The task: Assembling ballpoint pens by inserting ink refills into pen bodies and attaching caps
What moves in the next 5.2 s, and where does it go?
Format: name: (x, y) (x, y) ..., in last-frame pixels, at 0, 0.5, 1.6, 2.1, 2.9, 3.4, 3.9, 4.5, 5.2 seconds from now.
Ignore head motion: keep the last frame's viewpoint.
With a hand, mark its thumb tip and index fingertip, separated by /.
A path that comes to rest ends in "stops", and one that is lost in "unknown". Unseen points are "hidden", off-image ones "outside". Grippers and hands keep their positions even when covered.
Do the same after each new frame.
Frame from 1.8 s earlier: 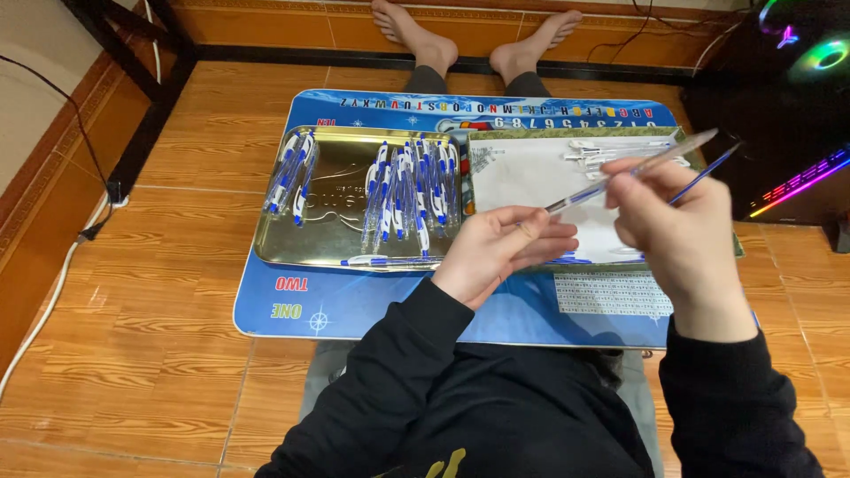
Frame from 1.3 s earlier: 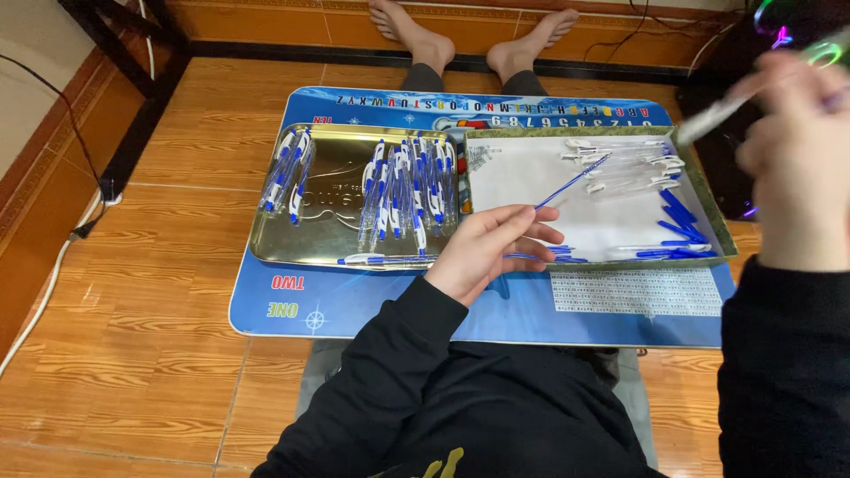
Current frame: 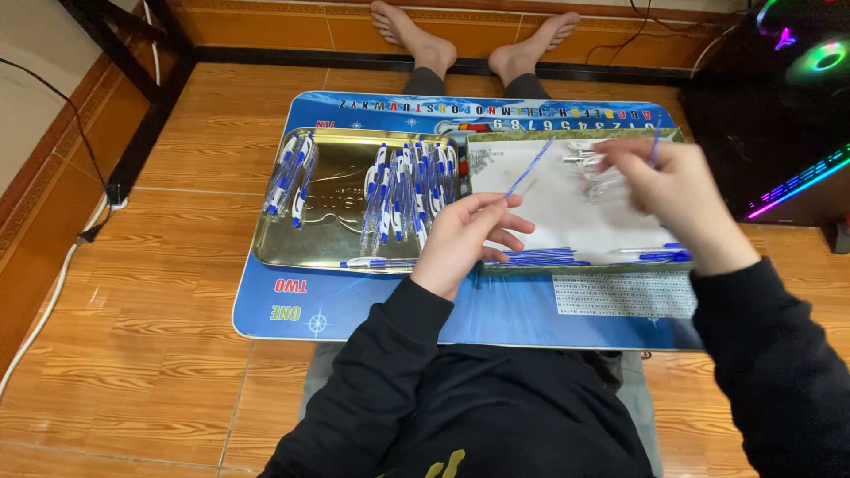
blue ink refill: (656, 142) hidden (514, 147) (519, 224) (540, 212) (548, 213) (574, 168) (544, 188) (614, 161)
blue ink refill: (527, 171) (516, 172) (478, 168) (516, 257) hidden hidden hidden hidden hidden
clear pen body with white clip: (373, 191) (373, 191) (373, 191) (373, 191) (376, 179) (372, 180) (433, 149) (488, 174) (515, 199)
blue pen plunger: hidden hidden hidden hidden hidden hidden hidden (468, 112) (522, 140)
left hand: (504, 201)/(521, 202) (499, 208)/(519, 208) (498, 202)/(501, 209) (423, 195)/(411, 180) (375, 200)/(364, 193) (376, 197)/(364, 194) (443, 152)/(437, 153) (489, 150)/(480, 144) (529, 186)/(516, 169)
right hand: (616, 154)/(594, 153) (514, 141)/(506, 152) (479, 162)/(470, 159) (508, 250)/(510, 242) (527, 232)/(519, 230) (534, 226)/(528, 236) (570, 150)/(536, 164) (527, 179)/(503, 163) (601, 151)/(577, 122)

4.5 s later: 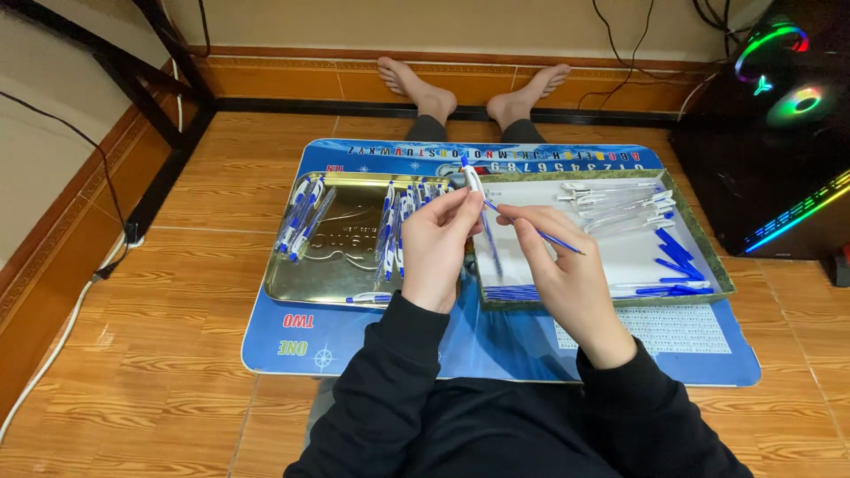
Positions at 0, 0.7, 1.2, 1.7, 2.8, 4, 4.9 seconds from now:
blue ink refill: (534, 228) (598, 204) (731, 149) (711, 279) (672, 203) (629, 213) (600, 193)
clear pen body with white clip: (482, 216) (508, 239) (527, 246) (504, 228) (632, 203) (613, 227) hidden
blue pen plunger: (464, 161) (513, 185) (663, 166) (678, 281) hidden hidden hidden
blue ink refill: hidden hidden hidden hidden (552, 244) (547, 228) (534, 225)
left hand: (483, 194)/(476, 188) (521, 227)/(509, 211) (531, 249)/(537, 247) (502, 230)/(517, 229) (527, 259)/(538, 261) (511, 249)/(518, 252) (511, 249)/(518, 247)
right hand: (518, 221)/(496, 206) (585, 195)/(563, 169) (688, 148)/(662, 157) (689, 288)/(682, 285) (625, 207)/(618, 200) (629, 226)/(624, 207) (559, 201)/(541, 205)

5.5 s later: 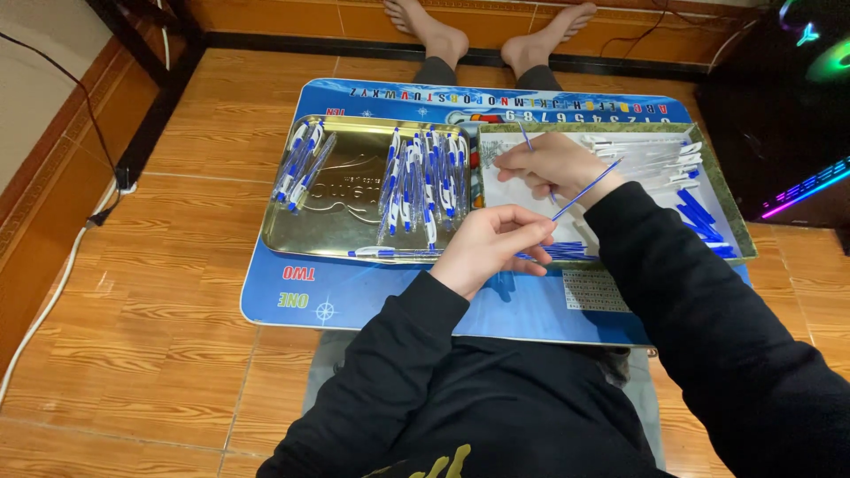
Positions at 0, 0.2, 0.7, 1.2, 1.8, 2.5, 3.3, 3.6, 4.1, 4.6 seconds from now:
blue ink refill: (529, 143) (526, 142) (545, 134) (538, 215) (560, 231) (549, 226) (551, 221) (563, 218) (638, 144) (573, 150)
blue ink refill: (583, 193) (584, 194) (543, 188) (528, 247) (531, 249) hidden hidden hidden hidden hidden
clear pen body with white clip: (390, 174) (390, 174) (390, 174) (390, 174) (390, 174) (395, 163) (395, 163) (385, 154) (603, 160) (566, 179)
blue pen plunger: hidden hidden hidden hidden hidden hidden hidden hidden (634, 118) (579, 126)
left hand: (549, 229)/(554, 225) (548, 228)/(553, 227) (514, 203)/(517, 199) (496, 208)/(500, 212) (442, 190)/(448, 190) (395, 189)/(387, 175) (380, 197)/(383, 178) (370, 183)/(371, 165) (543, 214)/(556, 184) (544, 199)/(546, 181)
right hand: (500, 161)/(499, 174) (495, 161)/(495, 171) (514, 153)/(508, 160) (522, 242)/(523, 235) (542, 257)/(530, 254) (534, 249)/(530, 246) (537, 242)/(534, 236) (543, 229)/(535, 223) (591, 136)/(572, 148) (557, 153)/(530, 158)

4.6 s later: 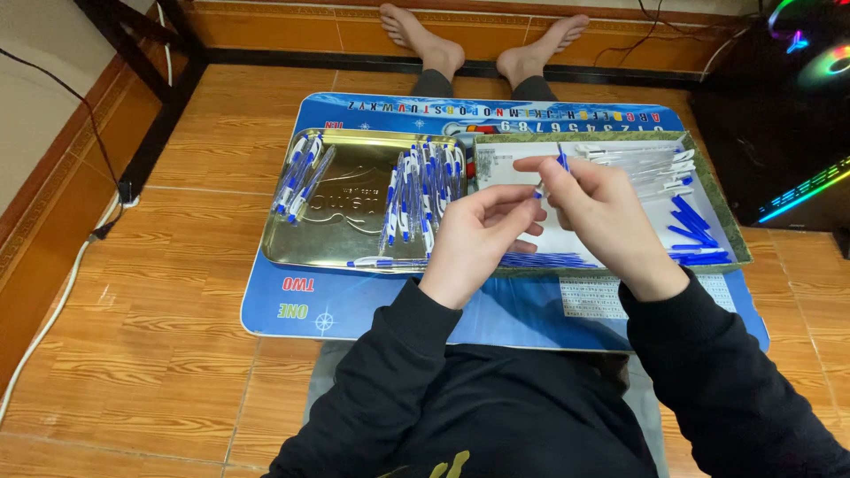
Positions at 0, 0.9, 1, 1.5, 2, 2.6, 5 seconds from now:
blue ink refill: (563, 159) (556, 185) (565, 184) (580, 168) (605, 173) (766, 106) hidden
clear pen body with white clip: (546, 190) (518, 204) (516, 206) (520, 197) (517, 205) (522, 188) (484, 191)
blue pen plunger: (569, 136) (484, 150) (478, 150) (491, 142) (528, 146) (660, 146) hidden
left hand: (536, 207)/(538, 190) (514, 190)/(516, 187) (509, 187)/(509, 183) (525, 188)/(519, 181) (529, 201)/(523, 188) (512, 205)/(526, 201) (493, 191)/(509, 179)
right hand: (547, 162)/(522, 167) (552, 173)/(527, 185) (560, 171)/(533, 180) (599, 145)/(567, 191) (597, 156)/(567, 140) (686, 110)/(663, 129) outside

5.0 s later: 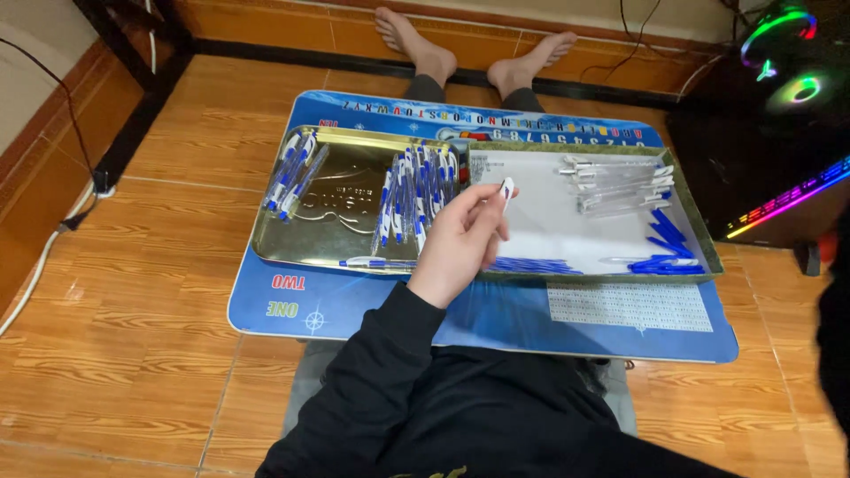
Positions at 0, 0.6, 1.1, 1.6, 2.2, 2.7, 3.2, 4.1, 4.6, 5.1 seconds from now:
blue ink refill: hidden (708, 208) (818, 115) (633, 185) (634, 180) (566, 146) (520, 147) (544, 160) (537, 239) (543, 244)
clear pen body with white clip: (502, 200) (588, 206) (725, 98) (617, 204) (616, 206) hidden hidden hidden hidden hidden
blue ink refill: hidden (568, 210) (553, 201) (539, 192) (535, 188) (520, 196) (519, 185) (498, 173) (519, 263) hidden
left hand: (495, 200)/(511, 189) (516, 223)/(518, 218) (516, 233)/(525, 229) (512, 232)/(521, 225) (512, 231)/(516, 227) (507, 228)/(510, 225) (503, 228)/(507, 226) (488, 217)/(488, 212) (432, 200)/(445, 197) (394, 189)/(394, 179)
right hand: outside/(679, 28) (617, 206)/(599, 188) (721, 97)/(708, 91) (626, 190)/(626, 180) (621, 195)/(627, 184) (536, 153)/(528, 170) (498, 164)/(497, 177) (514, 168)/(496, 173) (532, 257)/(535, 253) (531, 260)/(530, 257)

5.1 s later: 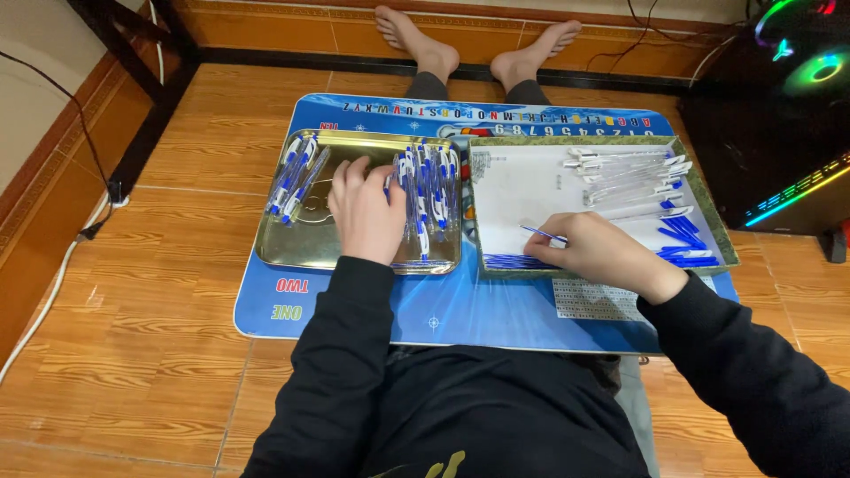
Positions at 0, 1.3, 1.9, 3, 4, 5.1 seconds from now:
blue ink refill: (545, 235) (577, 221) (604, 195) (601, 169) (695, 243) (737, 131)
clear pen body with white clip: (389, 190) (363, 186) (485, 198) (527, 226) (531, 246) (644, 136)
blue pen plunger: hidden hidden (487, 149) (546, 178) (663, 256) hidden
left hand: (393, 185)/(392, 175) (361, 199)/(349, 171) (491, 188)/(491, 171) (546, 227)/(541, 211) (543, 228)/(559, 233) (515, 217)/(529, 214)
right hand: (532, 252)/(532, 249) (553, 229)/(546, 241) (591, 176)/(567, 205) (582, 187)/(551, 178) (679, 252)/(670, 247) (647, 138)/(637, 134)

